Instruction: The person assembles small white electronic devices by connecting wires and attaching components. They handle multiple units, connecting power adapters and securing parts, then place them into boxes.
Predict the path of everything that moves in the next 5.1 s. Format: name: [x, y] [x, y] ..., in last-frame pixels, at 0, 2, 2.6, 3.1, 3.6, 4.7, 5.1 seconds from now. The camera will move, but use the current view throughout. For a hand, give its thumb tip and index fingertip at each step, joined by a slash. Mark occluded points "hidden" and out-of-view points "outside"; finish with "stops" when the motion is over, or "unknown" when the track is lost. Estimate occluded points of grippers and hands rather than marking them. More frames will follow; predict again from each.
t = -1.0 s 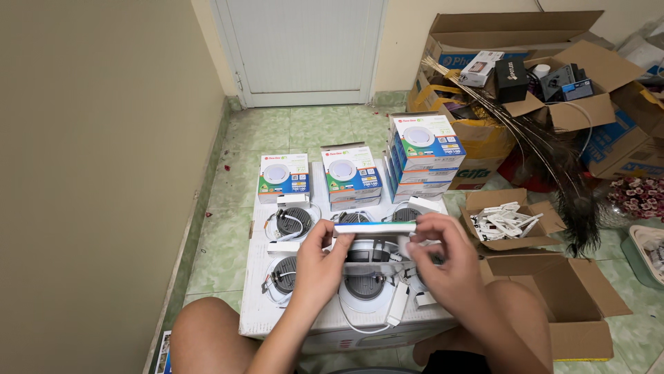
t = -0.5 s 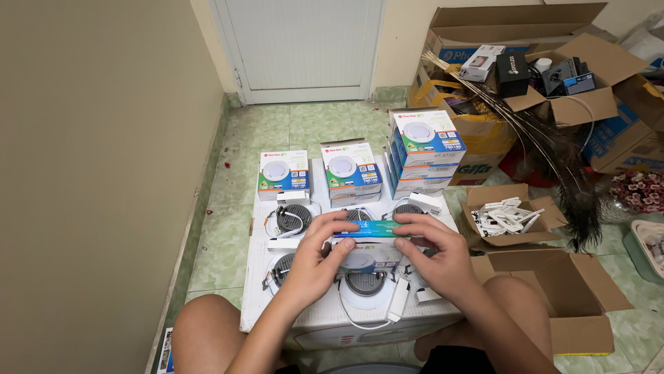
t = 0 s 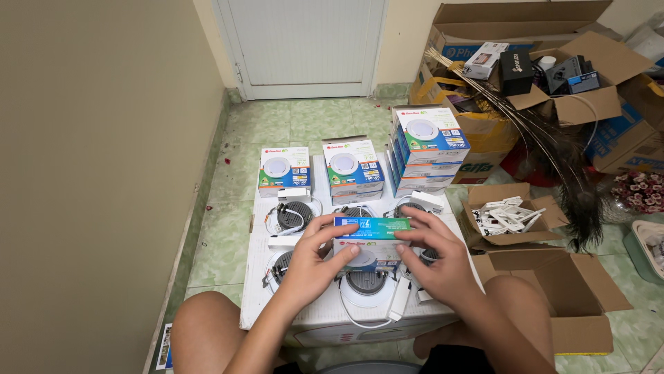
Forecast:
white and blue downlight box: [370, 242] [282, 158] stops
round white downlight with gray back: hidden [434, 261] [434, 261] [434, 261] [434, 261] [453, 261] [409, 286]
small white power adapter: [424, 296] [424, 296] [424, 296] [436, 296] [404, 311] [359, 250] [348, 254]
left hand: [356, 249]/[356, 227] [286, 176]/[280, 169] [351, 315]/[352, 312] [367, 338]/[368, 333] [409, 329]/[394, 296] [362, 266]/[360, 235] [411, 345]/[385, 240]

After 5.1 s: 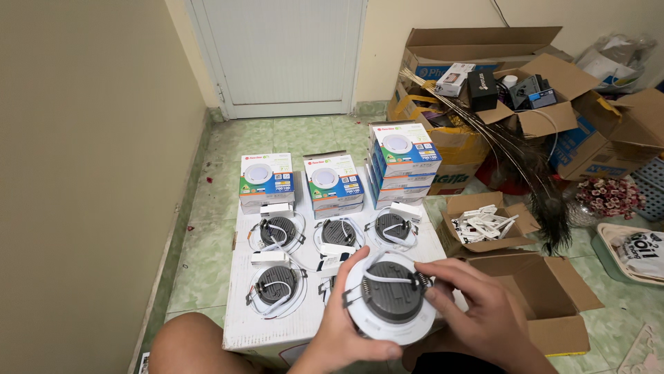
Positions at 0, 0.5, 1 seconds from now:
round white downlight with gray back: [392, 294] [391, 313] [397, 308]
left hand: [396, 351]/[367, 251] [369, 373]/[382, 271] [385, 359]/[383, 270]

